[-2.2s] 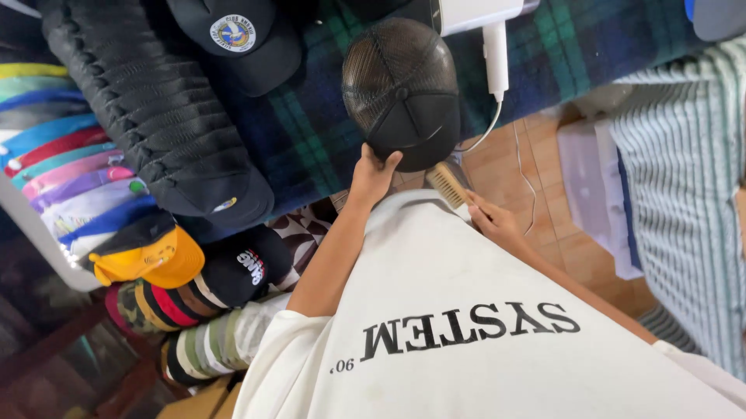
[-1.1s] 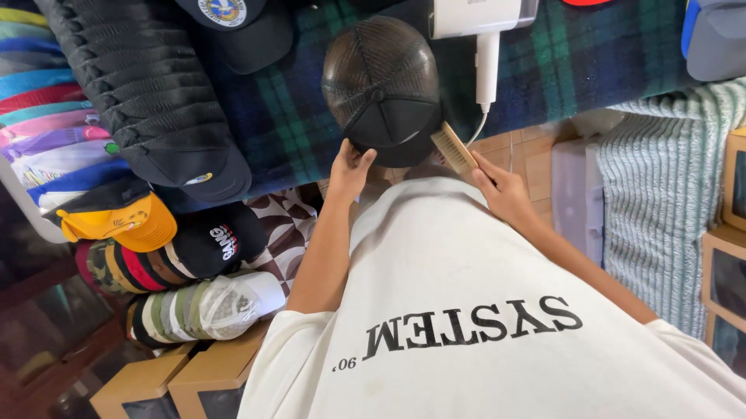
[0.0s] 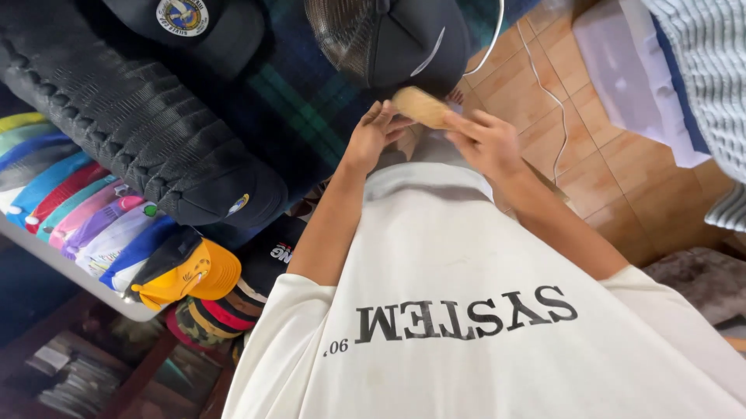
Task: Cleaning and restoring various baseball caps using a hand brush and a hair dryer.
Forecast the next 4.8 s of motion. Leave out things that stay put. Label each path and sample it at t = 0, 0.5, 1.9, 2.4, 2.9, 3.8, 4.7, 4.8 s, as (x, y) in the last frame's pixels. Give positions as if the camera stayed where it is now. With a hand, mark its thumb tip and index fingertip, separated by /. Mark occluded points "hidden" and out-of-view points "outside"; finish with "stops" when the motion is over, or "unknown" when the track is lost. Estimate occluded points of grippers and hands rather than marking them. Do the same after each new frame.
black mesh cap with round logo: (390, 41) (391, 48) (379, 37) (382, 17) (382, 8) (417, 21) outside outside
wooden hand brush: (429, 111) (462, 98) outside outside stops
left hand: (386, 103)/(395, 97) (376, 106)/(384, 121) (387, 111)/(390, 112) (329, 76)/(320, 70) (341, 67)/(315, 49) (335, 52)/(329, 74) (382, 41)/(389, 13) (390, 28)/outside
right hand: (451, 132)/(448, 114) (475, 128)/(480, 106) outside outside outside outside outside outside

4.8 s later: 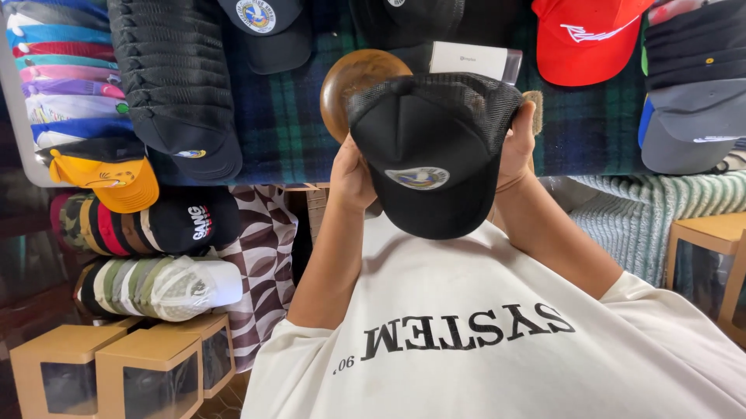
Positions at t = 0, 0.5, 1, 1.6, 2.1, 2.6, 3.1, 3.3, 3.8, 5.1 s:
black mesh cap with round logo: (431, 151) (440, 144) (401, 142) (349, 103) (380, 81) (418, 100) (432, 117) (438, 118) (391, 111) (287, 28)
left hand: (359, 128)/(375, 115) (363, 120)/(378, 115) (321, 118)/(347, 120) (258, 83)/(296, 83) (305, 86)/(343, 88) (343, 106)/(377, 101) (362, 118)/(398, 116) (367, 116)/(403, 113) (329, 110)/(363, 103) (256, 57)/(249, 59)
right hand: (535, 101)/(476, 89) (523, 117)/(478, 106) (461, 109)/(450, 131) (410, 85)/(422, 62) (444, 87)/(445, 59) (490, 109)/(480, 87) (498, 116)/(473, 119) (499, 123)/(475, 124) (439, 102)/(414, 106) (320, 45)/(329, 27)

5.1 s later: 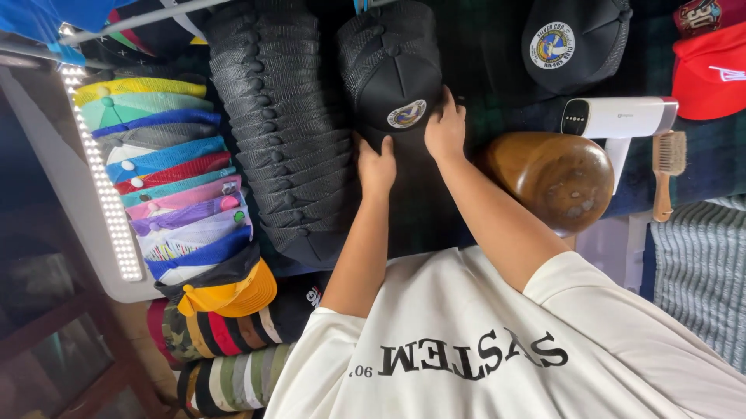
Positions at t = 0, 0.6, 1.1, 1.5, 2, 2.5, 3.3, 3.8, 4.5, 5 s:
black mesh cap with round logo: (565, 44) (565, 44) (565, 44) (565, 44) (565, 44) (565, 44) (576, 38) (720, 85) (543, 206) (557, 200)
left hand: (385, 138)/(363, 135) (405, 148)/(363, 135) (422, 173)/(410, 139) (419, 162)/(403, 132) (423, 152)/(398, 128) (506, 124)/(506, 107) (519, 63)/(494, 66) (657, 116)/(642, 116) (491, 229)/(484, 229) (535, 252)/(522, 253)
right hand: (439, 108)/(445, 87) (424, 16)/outside (376, 8)/(375, 11) (380, 6)/(378, 10) unknown

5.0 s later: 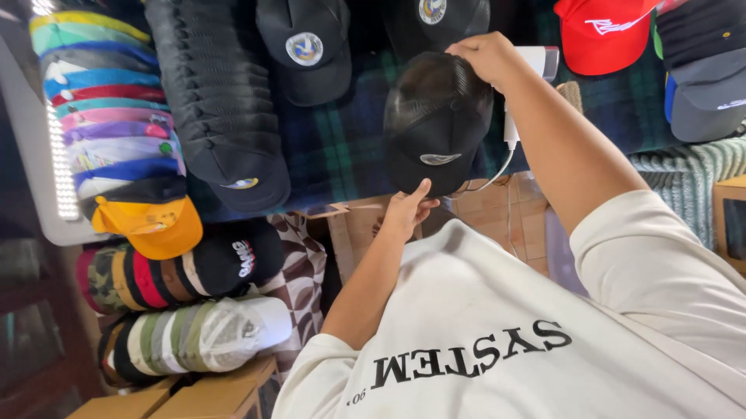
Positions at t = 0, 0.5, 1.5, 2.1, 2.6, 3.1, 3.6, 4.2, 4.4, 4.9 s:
wooden hand brush: (570, 95) (570, 95) (570, 95) (569, 119) (486, 113) (454, 89) (438, 49) (449, 30) (487, 87) (461, 43)
left hand: (428, 182)/(424, 191) (441, 176)/(438, 190) (432, 164)/(390, 148) (428, 166)/(387, 149) (428, 164)/(387, 146) (425, 164)/(388, 145) (412, 165)/(393, 151) (393, 156)/(396, 157) (391, 157)/(394, 155) (449, 128)/(425, 90)
right hand: (452, 50)/(446, 54) (429, 54)/(420, 61) (538, 114)/(529, 96) (565, 144)/(591, 113) (499, 141)/(502, 115) (481, 97)/(465, 72) (472, 44)/(447, 34) (489, 40)/(467, 19) (506, 89)/(494, 76) (483, 64)/(477, 38)

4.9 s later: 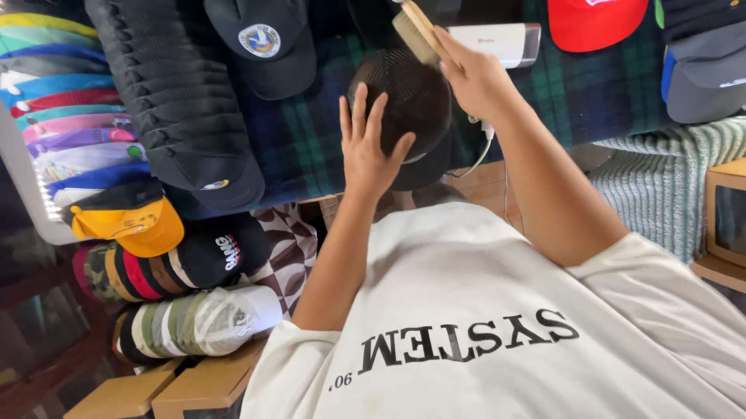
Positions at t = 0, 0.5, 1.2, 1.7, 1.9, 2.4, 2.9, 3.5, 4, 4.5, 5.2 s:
wooden hand brush: (424, 35) (414, 72) (435, 161) (459, 119) (459, 139) (387, 45) (413, 32) (460, 110) (415, 224) (450, 149) (441, 121)
black mesh cap with round logo: (403, 116) (393, 132) (395, 129) (402, 128) (404, 123) (407, 121) (412, 117) (409, 118) (407, 121) (407, 125) (409, 127)
left hand: (411, 133)/(382, 95) (382, 134)/(378, 105) (386, 142)/(376, 111) (388, 142)/(378, 110) (388, 140)/(378, 109) (387, 143)/(379, 113) (396, 130)/(383, 108) (412, 79)/(417, 61) (411, 83)/(413, 54) (412, 86)/(413, 53) (407, 79)/(414, 52)
right hand: (445, 62)/(440, 31) (433, 110)/(429, 76) (438, 187)/(443, 167) (461, 150)/(472, 119) (461, 161)/(468, 137) (416, 47)/(387, 38) (439, 52)/(419, 32) (465, 137)/(471, 112) (409, 245)/(422, 226) (433, 176)/(453, 159) (434, 157)/(453, 137)

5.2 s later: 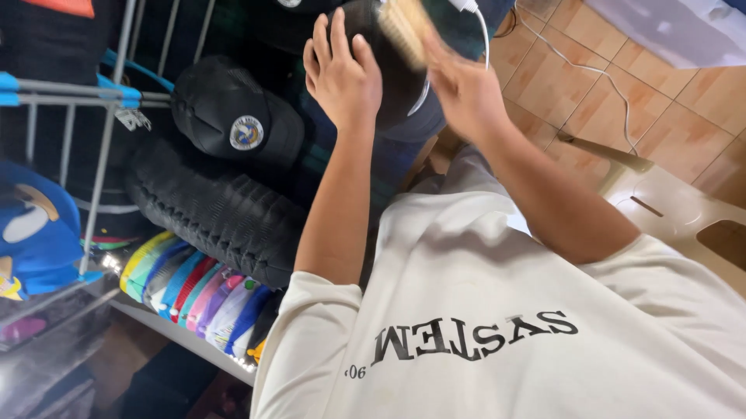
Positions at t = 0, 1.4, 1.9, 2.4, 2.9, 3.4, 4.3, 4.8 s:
wooden hand brush: (408, 33) (440, 36) (441, 29) (458, 106) (441, 181) (357, 139) (408, 111) (395, 144)
left hand: (353, 38)/(337, 13) (359, 40)/(334, 14) (358, 38)/(333, 13) (362, 41)/(335, 14) (364, 39)/(337, 22) (365, 49)/(358, 61) (361, 43)/(338, 28) (362, 43)/(336, 26)
right hand: (436, 70)/(434, 34) (451, 58)/(452, 19) (457, 58)/(461, 18) (468, 131)/(468, 98) (465, 192)/(471, 198) (409, 140)/(375, 145) (428, 141)/(411, 120) (401, 164)/(404, 156)

